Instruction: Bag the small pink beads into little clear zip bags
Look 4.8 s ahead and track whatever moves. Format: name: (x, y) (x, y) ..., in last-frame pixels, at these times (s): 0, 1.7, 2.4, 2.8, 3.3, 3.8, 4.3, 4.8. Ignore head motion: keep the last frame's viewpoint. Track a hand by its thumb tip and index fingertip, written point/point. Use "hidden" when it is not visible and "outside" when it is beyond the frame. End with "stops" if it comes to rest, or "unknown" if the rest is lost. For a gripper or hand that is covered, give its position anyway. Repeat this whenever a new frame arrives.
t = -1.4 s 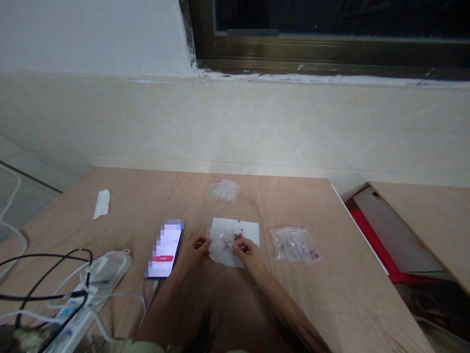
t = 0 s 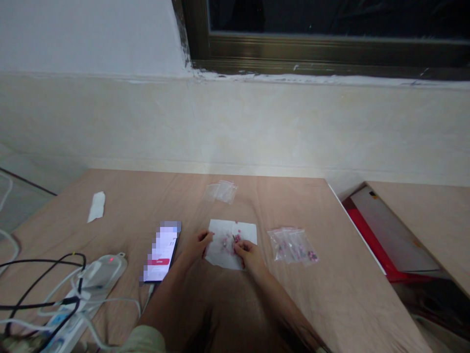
small clear zip bag: (223, 242) (226, 242) (227, 238) (231, 243) (231, 246) (227, 251) (235, 249) (228, 238)
left hand: (213, 233)/(210, 241) (224, 237)/(218, 236) (220, 248)/(221, 240) (217, 231)/(222, 227) (221, 238)/(222, 239) (221, 246)/(220, 249) (230, 247)/(228, 252) (221, 234)/(221, 234)
right hand: (234, 244)/(234, 251) (234, 243)/(235, 250) (241, 236)/(240, 241) (244, 236)/(239, 238) (241, 241)/(242, 245) (237, 248)/(237, 250) (239, 246)/(240, 251) (233, 229)/(232, 231)

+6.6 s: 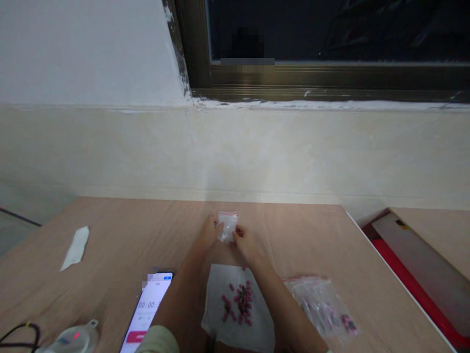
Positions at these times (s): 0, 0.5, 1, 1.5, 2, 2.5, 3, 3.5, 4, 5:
small clear zip bag: (334, 309) (334, 309) (320, 308) (327, 316) (262, 320) (240, 330) (241, 314) (233, 312) (225, 314) (223, 304)
left hand: (223, 223)/(220, 217) (205, 231)/(203, 227) (219, 318)/(222, 311) (236, 323)/(241, 318) (254, 334)/(257, 334) (238, 343)/(240, 351) (240, 319)/(240, 328) (220, 311)/(220, 299) (211, 308)/(203, 304) (211, 300)/(206, 298)
right hand: (233, 232)/(227, 229) (288, 266)/(291, 254) (334, 322)/(327, 314) (350, 314)/(344, 310) (271, 318)/(266, 308) (240, 332)/(247, 347) (240, 312)/(237, 311) (241, 321)/(238, 311) (239, 314)/(242, 324) (241, 307)/(242, 321)

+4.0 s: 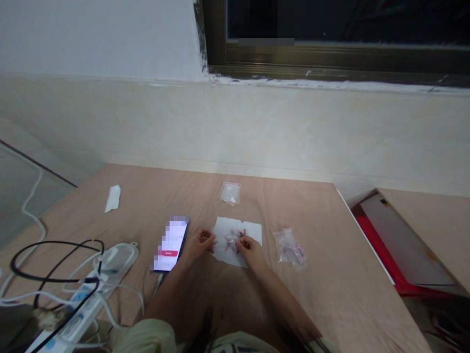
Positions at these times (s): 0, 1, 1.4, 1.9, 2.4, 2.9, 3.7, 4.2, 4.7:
small clear zip bag: (226, 244) (225, 239) (226, 239) (225, 234) (209, 233) (203, 234) (203, 233) (203, 233) (211, 235)
left hand: (217, 235)/(211, 236) (217, 230)/(213, 230) (218, 230)/(214, 230) (212, 229)/(209, 229) (202, 230)/(200, 229) (196, 230)/(194, 231) (201, 228)/(198, 232) (197, 233)/(195, 234) (205, 243)/(202, 243)
right hand: (236, 241)/(238, 248) (238, 240)/(238, 248) (238, 239)/(238, 247) (245, 224)/(245, 229) (227, 204)/(233, 204) (224, 199)/(234, 198) (203, 188)/(201, 190) (227, 198)/(229, 200) (244, 240)/(244, 241)

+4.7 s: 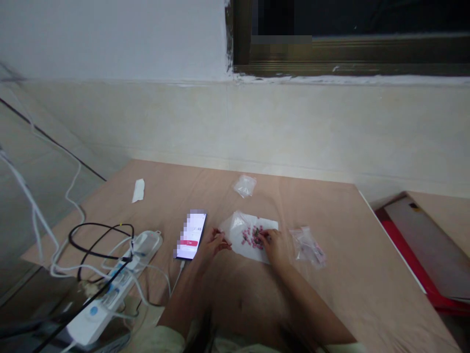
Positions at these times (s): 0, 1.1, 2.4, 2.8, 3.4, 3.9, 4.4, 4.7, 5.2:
small clear zip bag: (231, 227) (251, 229) (253, 230) (252, 229) (251, 190) (246, 184) stops
small clear zip bag: (311, 247) (311, 247) (311, 247) (311, 247) (311, 247) (311, 247) (303, 239) (300, 242) (288, 225)
left hand: (226, 233)/(222, 233) (245, 223)/(243, 227) (250, 224)/(248, 229) (246, 221)/(243, 227) (232, 210)/(233, 216) (227, 215)/(229, 220) (236, 229)/(236, 230) (236, 235)/(237, 236) (250, 224)/(253, 219)
right hand: (262, 234)/(261, 235) (262, 224)/(261, 228) (257, 221)/(261, 227) (259, 221)/(259, 229) (256, 193)/(256, 199) (259, 184)/(263, 183) (305, 245)/(304, 241) (309, 246)/(305, 245) (302, 223)/(297, 224)

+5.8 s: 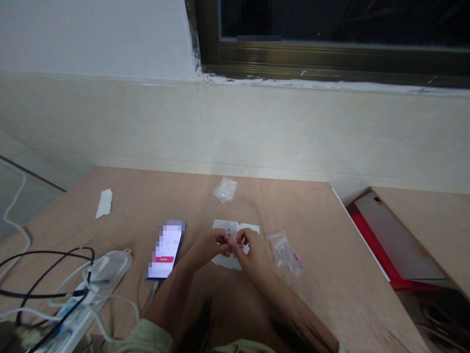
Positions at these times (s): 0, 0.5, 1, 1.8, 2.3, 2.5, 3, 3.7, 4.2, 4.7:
left hand: (234, 245)/(230, 250) (234, 255)/(232, 256) (226, 239)/(225, 245) (221, 240)/(223, 243) (213, 243)/(212, 248) (212, 241)/(211, 247) (212, 242)/(211, 247) (217, 242)/(212, 244) (221, 240)/(216, 245) (228, 243)/(222, 239)
right hand: (235, 240)/(239, 243) (235, 248)/(236, 256) (241, 244)/(242, 250) (240, 246)/(237, 247) (245, 242)/(246, 247) (239, 247)/(241, 252) (238, 250)/(240, 254) (239, 247)/(240, 252) stops

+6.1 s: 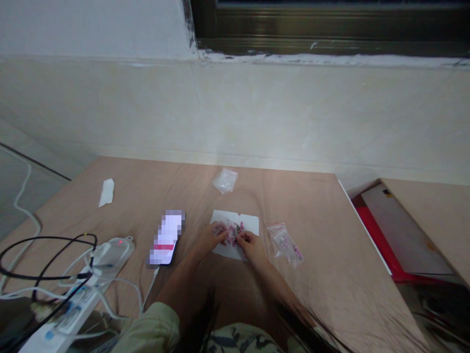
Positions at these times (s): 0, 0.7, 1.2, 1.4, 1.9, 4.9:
left hand: (230, 232)/(227, 234) (229, 233)/(225, 234) (213, 226)/(214, 219) (225, 222)/(228, 224) (223, 225)/(222, 231) (229, 225)/(229, 231)

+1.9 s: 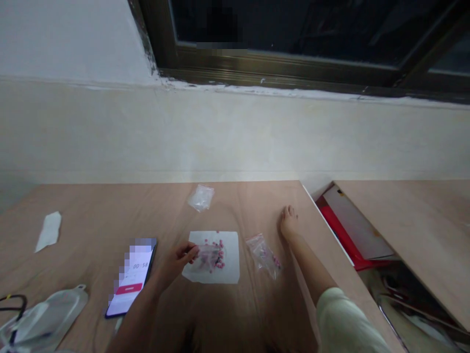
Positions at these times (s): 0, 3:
right hand: (284, 214)/(284, 206) (213, 246)/(218, 250)

